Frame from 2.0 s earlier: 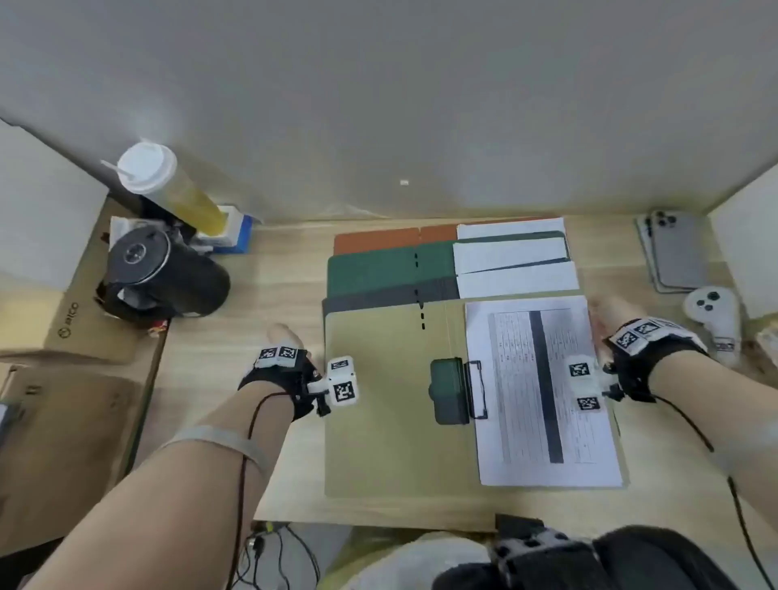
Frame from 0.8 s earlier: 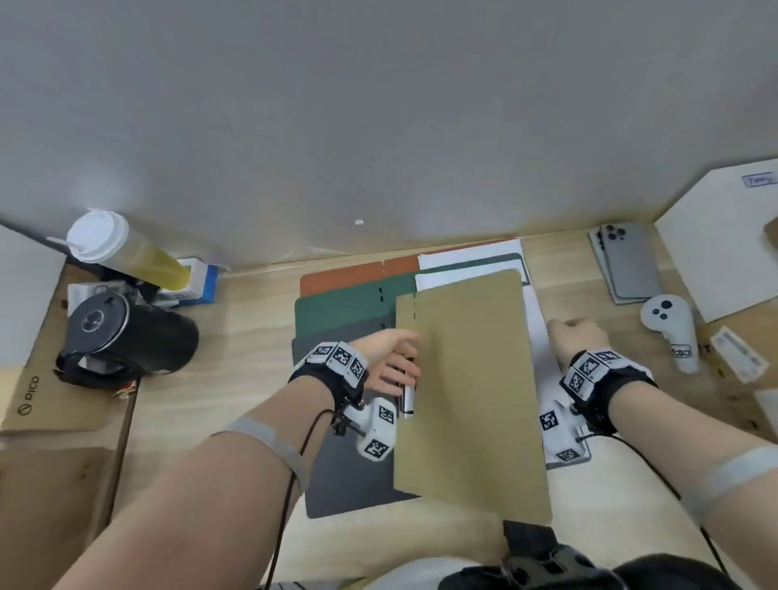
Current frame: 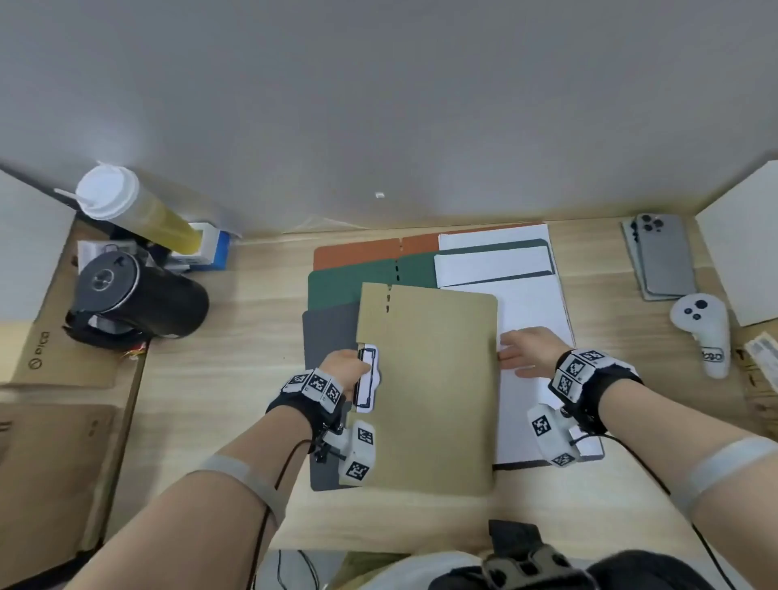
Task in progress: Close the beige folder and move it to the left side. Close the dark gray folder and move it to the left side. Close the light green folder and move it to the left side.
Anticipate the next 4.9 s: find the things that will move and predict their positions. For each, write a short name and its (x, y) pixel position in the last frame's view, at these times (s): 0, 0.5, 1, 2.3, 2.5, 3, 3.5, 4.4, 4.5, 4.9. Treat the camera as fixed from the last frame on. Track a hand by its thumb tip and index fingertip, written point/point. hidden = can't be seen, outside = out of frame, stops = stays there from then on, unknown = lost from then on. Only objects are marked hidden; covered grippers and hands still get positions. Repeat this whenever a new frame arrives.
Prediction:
beige folder: (428, 389) (291, 417) (289, 421) (238, 380) (238, 380) (238, 380) (238, 380) hidden hidden hidden
light green folder with dark gray inside: (331, 337) (331, 337) (427, 386) (467, 393) (473, 390) (450, 384) (313, 420) (239, 379) stops
dark green folder: (395, 274) (395, 274) (395, 274) (395, 274) (395, 274) (395, 274) (395, 274) (436, 338) (443, 338) (433, 337)
left hand: (362, 373)/(370, 372) (204, 406)/(201, 417) (201, 391)/(199, 404) (409, 334)/(393, 351) (451, 356)/(403, 356) (419, 359)/(399, 368) (256, 404)/(236, 419) (334, 353)/(332, 354) (344, 352)/(340, 352) (313, 328)/(322, 347)
right hand: (500, 339)/(501, 348) (432, 349)/(442, 357) (456, 363)/(459, 360) (474, 353)/(470, 360) (561, 349)/(555, 363) (521, 367)/(529, 371) (342, 387)/(353, 391) (430, 353)/(434, 347) (430, 356)/(435, 346) (424, 339)/(430, 343)

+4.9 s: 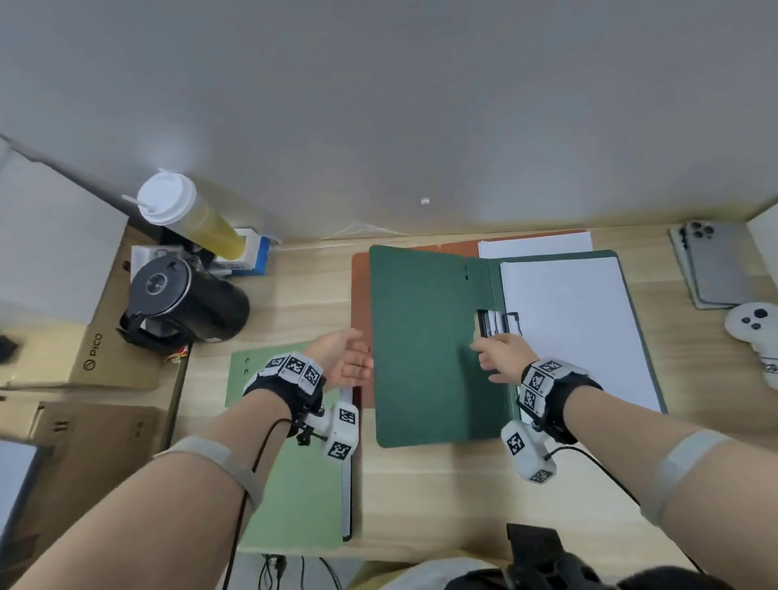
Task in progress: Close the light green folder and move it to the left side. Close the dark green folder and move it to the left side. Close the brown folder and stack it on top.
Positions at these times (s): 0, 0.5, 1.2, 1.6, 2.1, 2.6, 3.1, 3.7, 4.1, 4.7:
dark green folder: (480, 344) (500, 353) (502, 363) (370, 385) (299, 430) (283, 406) stops
brown folder: (456, 249) (456, 249) (456, 249) (456, 249) (456, 249) (473, 320) (501, 333) (519, 342) (504, 348) (493, 380)
left hand: (359, 334)/(368, 353) (484, 348)/(446, 352) (441, 378)/(450, 367) (307, 390)/(310, 393) (237, 401)/(231, 409) (377, 365)/(370, 368) (401, 362)/(379, 366) (415, 377)/(400, 386) (373, 369)/(385, 392) (470, 396)/(419, 383)
right hand: (470, 345)/(475, 350) (541, 316)/(536, 334) (567, 339)/(569, 350) (420, 364)/(431, 358) (366, 382)/(370, 382) (445, 357)/(453, 345) (502, 371)/(495, 358) (494, 385)/(498, 367) (483, 376)/(490, 377) (573, 363)/(575, 380)

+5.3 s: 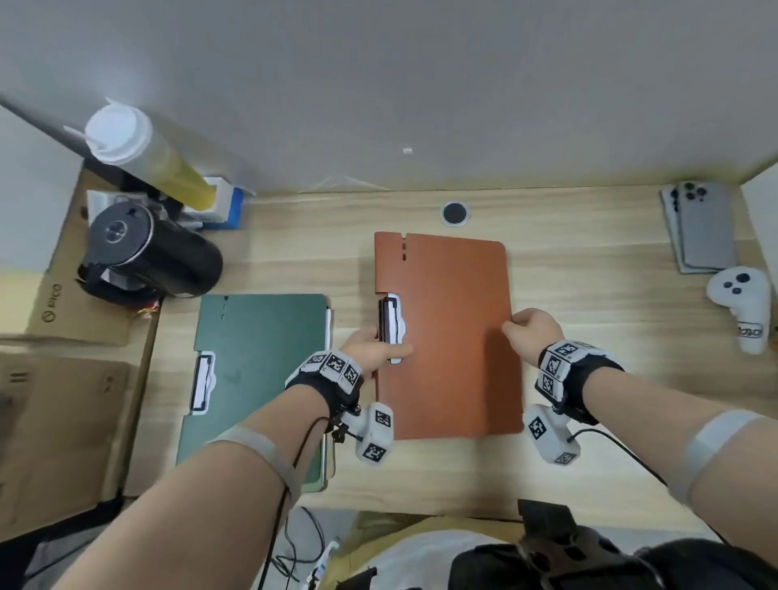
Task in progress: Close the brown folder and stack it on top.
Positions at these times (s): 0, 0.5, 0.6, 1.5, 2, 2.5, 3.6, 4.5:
light green folder with dark gray inside: (301, 487) (301, 487) (301, 487) (381, 472) (415, 336) (458, 159) hidden hidden
dark green folder: (258, 371) (258, 371) (258, 371) hidden hidden (453, 171) hidden hidden
brown folder: (447, 336) (289, 377) (281, 378) (374, 362) (452, 299) (462, 237) (473, 277) (467, 274)
left hand: (417, 355)/(405, 346) (239, 386)/(226, 392) (228, 386)/(202, 400) (338, 369)/(317, 373) (413, 323)/(401, 303) (406, 269)/(395, 255) (437, 290)/(414, 302) (424, 285)/(419, 288)
right hand: (504, 325)/(511, 323) (334, 359)/(346, 354) (325, 364)/(337, 361) (409, 346)/(415, 338) (489, 303)/(497, 291) (516, 245)/(523, 226) (506, 267)/(525, 257) (519, 268)/(518, 275)

